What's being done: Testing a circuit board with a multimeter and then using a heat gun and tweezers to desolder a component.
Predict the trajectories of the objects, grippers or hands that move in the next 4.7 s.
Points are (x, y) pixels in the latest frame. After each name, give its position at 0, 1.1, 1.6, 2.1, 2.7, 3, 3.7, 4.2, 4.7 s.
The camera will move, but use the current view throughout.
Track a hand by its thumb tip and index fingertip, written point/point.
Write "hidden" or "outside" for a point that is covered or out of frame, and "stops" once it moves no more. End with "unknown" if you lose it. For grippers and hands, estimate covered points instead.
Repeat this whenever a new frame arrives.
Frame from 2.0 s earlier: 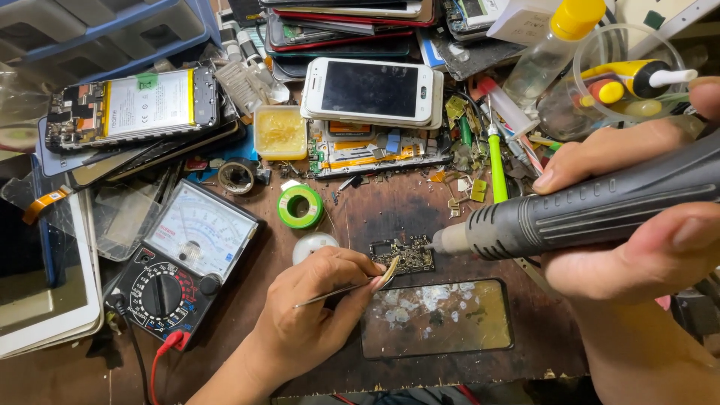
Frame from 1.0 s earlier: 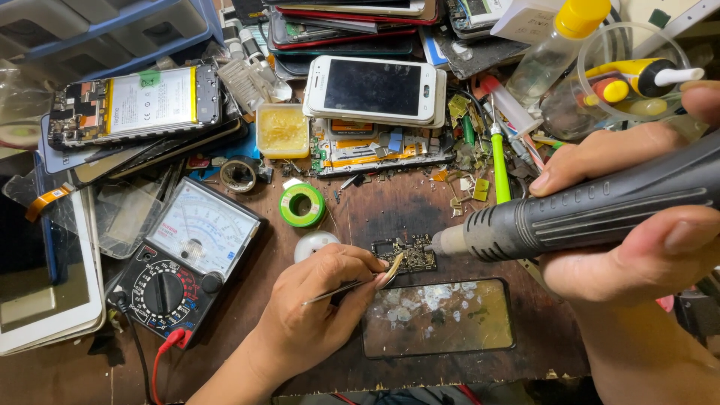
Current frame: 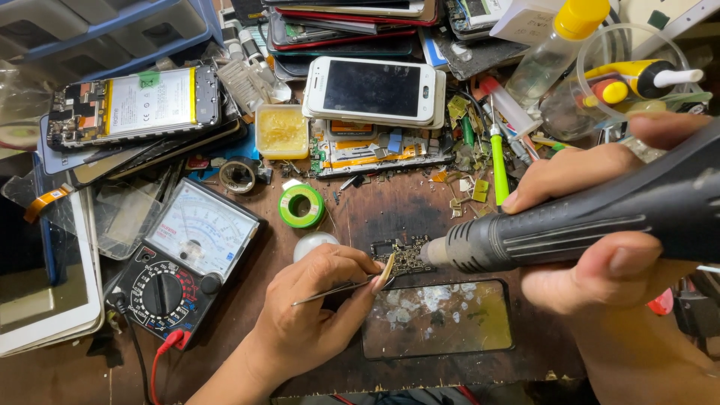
black heat gun: (585, 220) (593, 215) (600, 214) (606, 216) (605, 217) (604, 216) (601, 217) stops
right hand: (636, 240)/(528, 216) (549, 243)/(495, 228) (551, 242)/(496, 224) (553, 243)/(517, 222) (548, 241)/(496, 229) (539, 238)/(499, 228) (538, 240)/(488, 224) stops

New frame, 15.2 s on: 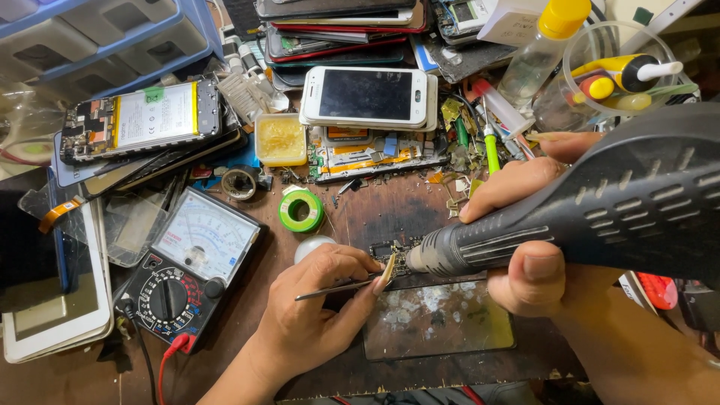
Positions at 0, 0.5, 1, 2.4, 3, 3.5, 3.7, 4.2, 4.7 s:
metal tweezers: (339, 288) (339, 288) (339, 288) (338, 288) (291, 261) (296, 255) (306, 269) (306, 271) (292, 242)
left hand: (382, 282)/(365, 274) (382, 283)/(368, 273) (383, 282)/(369, 273) (381, 282)/(365, 274) (321, 249)/(297, 252) (326, 243)/(307, 243) (344, 259)/(326, 259) (341, 257)/(323, 256) (318, 233)/(296, 222)
right hand: (514, 237)/(479, 222) (517, 238)/(479, 222) (519, 240)/(478, 224) (521, 236)/(480, 221) (545, 225)/(493, 225) (528, 222)/(497, 227) (521, 220)/(485, 223) (545, 212)/(500, 224) (685, 213)/(619, 175)

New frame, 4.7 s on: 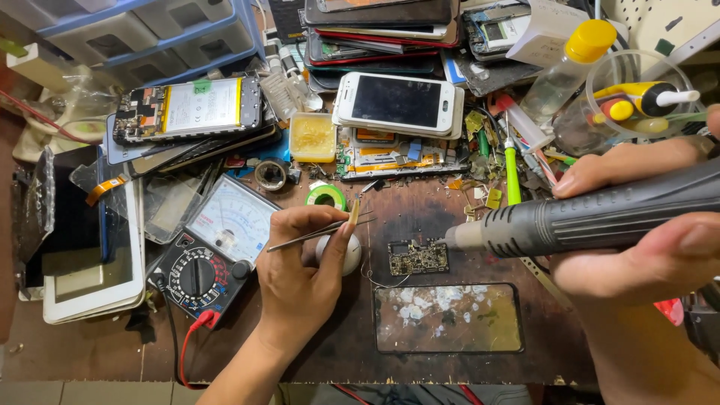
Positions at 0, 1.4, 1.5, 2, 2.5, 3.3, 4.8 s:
metal tweezers: (319, 234) (337, 236) (336, 236) (336, 252) (356, 263) stops
left hand: (344, 228)/(325, 216) (359, 231)/(350, 227) (359, 230)/(350, 227) (370, 243)/(357, 242) (392, 262)/(378, 258) stops
right hand: (698, 226)/(637, 191) (684, 224)/(610, 187) (684, 226)/(657, 171) (682, 213)/(576, 209) (626, 211)/(541, 211) (588, 227)/(519, 223) (567, 225)/(510, 222)

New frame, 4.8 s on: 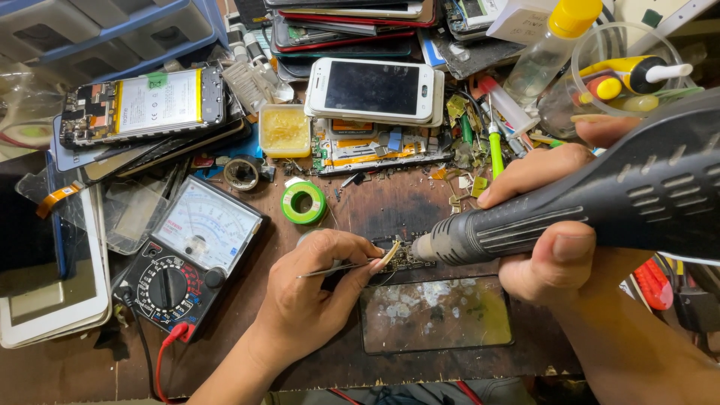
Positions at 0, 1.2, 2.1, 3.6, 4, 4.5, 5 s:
right hand: (557, 221)/(496, 214) (555, 217)/(495, 212) (557, 217)/(500, 217) (549, 219)/(493, 218) (542, 213)/(495, 221) (540, 221)/(500, 228) (558, 232)/(493, 217)

